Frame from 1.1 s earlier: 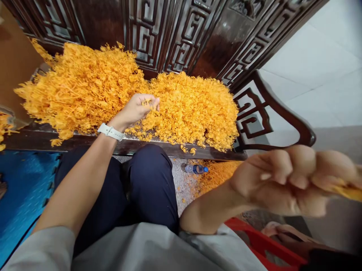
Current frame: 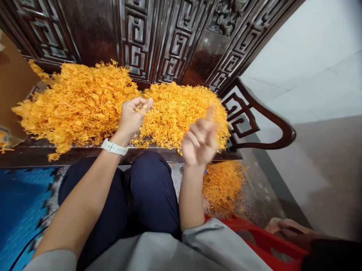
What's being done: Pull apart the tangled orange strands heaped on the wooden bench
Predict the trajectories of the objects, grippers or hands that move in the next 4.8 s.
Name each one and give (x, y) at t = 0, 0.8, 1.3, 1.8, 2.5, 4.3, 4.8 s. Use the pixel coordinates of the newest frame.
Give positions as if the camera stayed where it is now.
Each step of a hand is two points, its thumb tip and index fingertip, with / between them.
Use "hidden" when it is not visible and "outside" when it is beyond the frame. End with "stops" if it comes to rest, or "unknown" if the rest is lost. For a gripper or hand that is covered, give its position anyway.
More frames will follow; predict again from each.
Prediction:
tangled bunch of orange strands: (143, 107) (144, 117) (164, 126) (137, 121) (140, 118) (127, 112) (137, 122)
left hand: (154, 97)/(149, 108) (150, 97)/(155, 110) (171, 117)/(173, 124) (140, 96)/(141, 103) (136, 91)/(137, 103) (110, 93)/(117, 102) (125, 99)/(126, 105)
right hand: (222, 141)/(207, 131) (222, 155)/(213, 149) (162, 130)/(161, 131) (171, 125)/(167, 125) (189, 182)/(181, 186) (173, 201)/(167, 199) (145, 136)/(146, 132)

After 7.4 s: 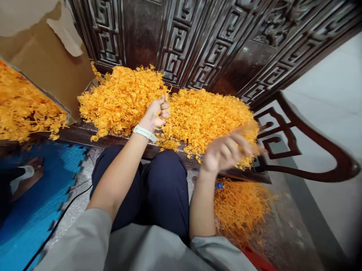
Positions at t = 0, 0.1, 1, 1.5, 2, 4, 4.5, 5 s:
tangled bunch of orange strands: (164, 111) (162, 115) (199, 131) (233, 154) hidden hidden hidden hidden
tangled bunch of orange strands: hidden hidden hidden hidden hidden hidden (163, 51) (197, 76)
left hand: (167, 98)/(165, 102) (169, 96)/(169, 101) (198, 120)/(199, 117) (208, 163)/(229, 143) (168, 147)/(164, 142) (167, 105)/(167, 93) (142, 97)/(124, 80) (165, 95)/(158, 70)
right hand: (206, 164)/(195, 157) (208, 141)/(198, 140) (212, 128)/(207, 124) (253, 144)/(246, 147) (276, 192)/(311, 198) (132, 105)/(134, 104) (180, 18)/(173, 40) (224, 53)/(206, 67)

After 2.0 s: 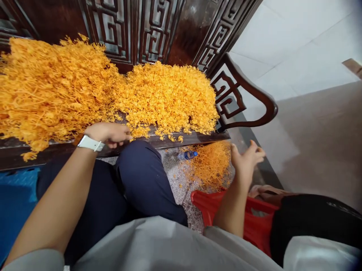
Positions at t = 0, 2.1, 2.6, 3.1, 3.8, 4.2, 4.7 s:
tangled bunch of orange strands: hidden hidden (68, 9) (128, 43) (128, 108) (136, 112) (116, 99)
left hand: (133, 138)/(128, 135) (106, 91)/(100, 74) (72, 87)/(26, 64) (93, 78)/(65, 40) (124, 99)/(127, 103) (132, 103)/(140, 109) (115, 93)/(120, 90)
right hand: (230, 145)/(250, 141) (62, 101)/(67, 99) outside (145, 2)/(137, 30) (130, 99)/(134, 105) (149, 110)/(149, 116) (167, 92)/(174, 75)

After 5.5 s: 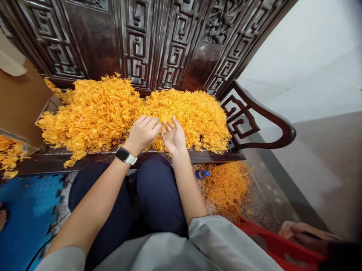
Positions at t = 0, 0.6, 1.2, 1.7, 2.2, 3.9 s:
tangled bunch of orange strands: (161, 132) (170, 137) (169, 140) (168, 135) (157, 132) (136, 114)
left hand: (160, 127)/(159, 130) (169, 140)/(164, 139) (157, 133)/(161, 133) (163, 132)/(164, 129) (153, 125)/(155, 125) (135, 100)/(138, 109)
right hand: (172, 115)/(171, 122) (173, 111)/(177, 117) (206, 102)/(209, 105) (180, 104)/(173, 115) unknown

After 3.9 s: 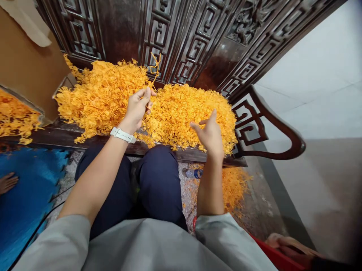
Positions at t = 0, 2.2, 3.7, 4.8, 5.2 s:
tangled bunch of orange strands: (150, 102) hidden (147, 121) (143, 121) (151, 135)
right hand: (194, 123)/(206, 107) (214, 144)/(201, 132) (157, 179)/(157, 179) (232, 182)/(214, 174) (158, 132)/(160, 135)

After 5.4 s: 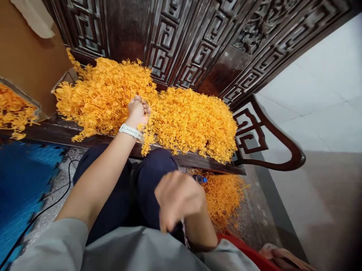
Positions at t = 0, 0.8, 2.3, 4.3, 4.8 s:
tangled bunch of orange strands: (147, 132) (145, 132) (151, 134) (154, 128) (142, 139)
left hand: (144, 92)/(142, 99) (145, 95)/(147, 97) (152, 102)/(151, 100) (149, 97)/(150, 102) (150, 100)/(148, 102)
right hand: (173, 215)/(171, 213) (165, 148)/(164, 145) unknown

